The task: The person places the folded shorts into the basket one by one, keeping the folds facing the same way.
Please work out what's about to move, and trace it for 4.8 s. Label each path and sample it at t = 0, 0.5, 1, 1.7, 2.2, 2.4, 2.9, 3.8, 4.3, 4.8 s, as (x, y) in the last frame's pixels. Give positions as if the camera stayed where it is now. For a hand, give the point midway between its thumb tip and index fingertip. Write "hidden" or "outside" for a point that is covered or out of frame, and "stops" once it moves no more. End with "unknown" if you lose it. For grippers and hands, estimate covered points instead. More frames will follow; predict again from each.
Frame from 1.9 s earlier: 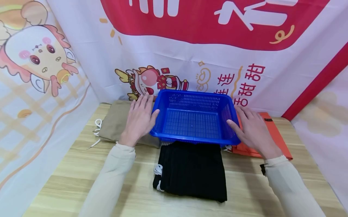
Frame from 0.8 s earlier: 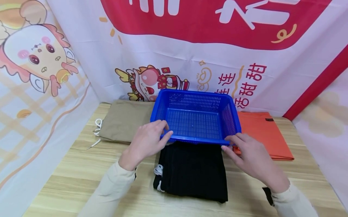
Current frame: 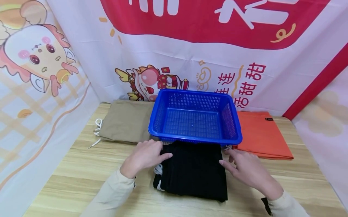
folded black shorts: (191, 170) (191, 170) (191, 170) (192, 170) (192, 170) (192, 171) (194, 174) (197, 169) (199, 155) (199, 143)
left hand: (162, 156) (165, 155) (167, 153) (168, 150) (170, 151) (169, 152) (173, 148) (171, 147) (173, 137) (170, 121)
right hand: (218, 158) (217, 155) (214, 159) (213, 158) (212, 156) (212, 157) (212, 155) (218, 147) (223, 138) (223, 130)

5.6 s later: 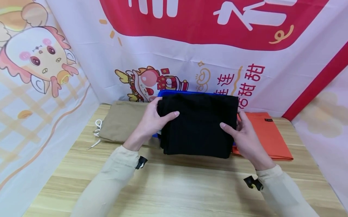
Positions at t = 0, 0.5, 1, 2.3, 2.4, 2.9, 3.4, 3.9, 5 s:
folded black shorts: (198, 124) (198, 116) (198, 108) (196, 116) (196, 117) (195, 119) (194, 119) stops
left hand: (168, 104) (170, 95) (170, 86) (175, 100) (176, 100) (176, 102) (175, 105) (174, 108) (173, 110)
right hand: (221, 112) (219, 103) (218, 97) (215, 107) (215, 108) (213, 110) (210, 113) (208, 116) (209, 123)

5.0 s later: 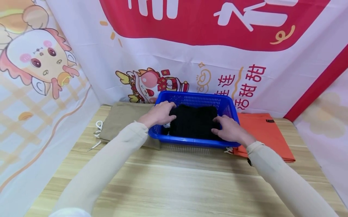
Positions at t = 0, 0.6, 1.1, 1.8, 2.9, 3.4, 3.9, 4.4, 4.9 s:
folded khaki shorts: (125, 121) (125, 121) (125, 121) (125, 121) (125, 121) (132, 122) (131, 126) (127, 134) (126, 142)
left hand: (174, 111) (163, 115) (153, 117) (135, 122) (111, 115) (115, 119) (113, 123) (108, 130) (105, 134)
right hand: (209, 124) (211, 130) (204, 142) (181, 158) (162, 154) (162, 152) (162, 151) (159, 150) (155, 147)

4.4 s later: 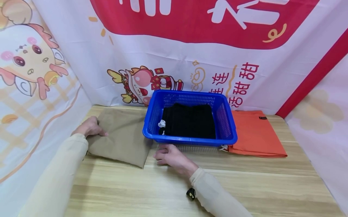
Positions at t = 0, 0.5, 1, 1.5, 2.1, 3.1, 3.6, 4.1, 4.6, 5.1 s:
folded khaki shorts: (120, 136) (118, 144) (117, 146) (116, 149) (113, 153) (107, 164) (115, 162) (124, 156) (141, 150) (162, 146)
left hand: (100, 131) (97, 135) (97, 138) (95, 131) (98, 138) (89, 138) (96, 131) (101, 128) (113, 124) (133, 126)
right hand: (154, 150) (150, 147) (145, 148) (141, 149) (138, 150) (124, 164) (137, 159) (148, 153) (166, 143) (188, 133)

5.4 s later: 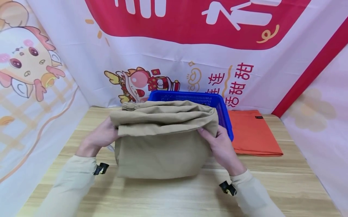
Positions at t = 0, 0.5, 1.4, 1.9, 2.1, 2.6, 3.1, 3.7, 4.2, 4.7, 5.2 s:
folded khaki shorts: (164, 142) (178, 132) (192, 107) (193, 109) (192, 109) (190, 111) (189, 113) (188, 115) stops
left hand: (137, 122) (147, 106) (162, 83) (167, 88) (168, 90) (163, 91) (161, 95) (159, 104) (166, 103) (171, 115) (167, 117)
right hand: (194, 125) (210, 110) (219, 82) (215, 86) (214, 88) (211, 91) (209, 95) (209, 104) (208, 105) (199, 118) (198, 123)

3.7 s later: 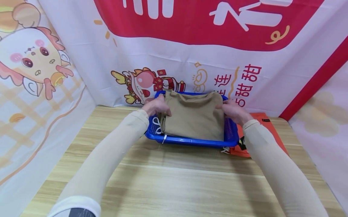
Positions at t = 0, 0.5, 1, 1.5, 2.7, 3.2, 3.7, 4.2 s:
left hand: (165, 104) (171, 104) (176, 115) (172, 118) unknown
right hand: (215, 105) (214, 107) (205, 119) (203, 124) (205, 122) (203, 123) (203, 116) (203, 123)

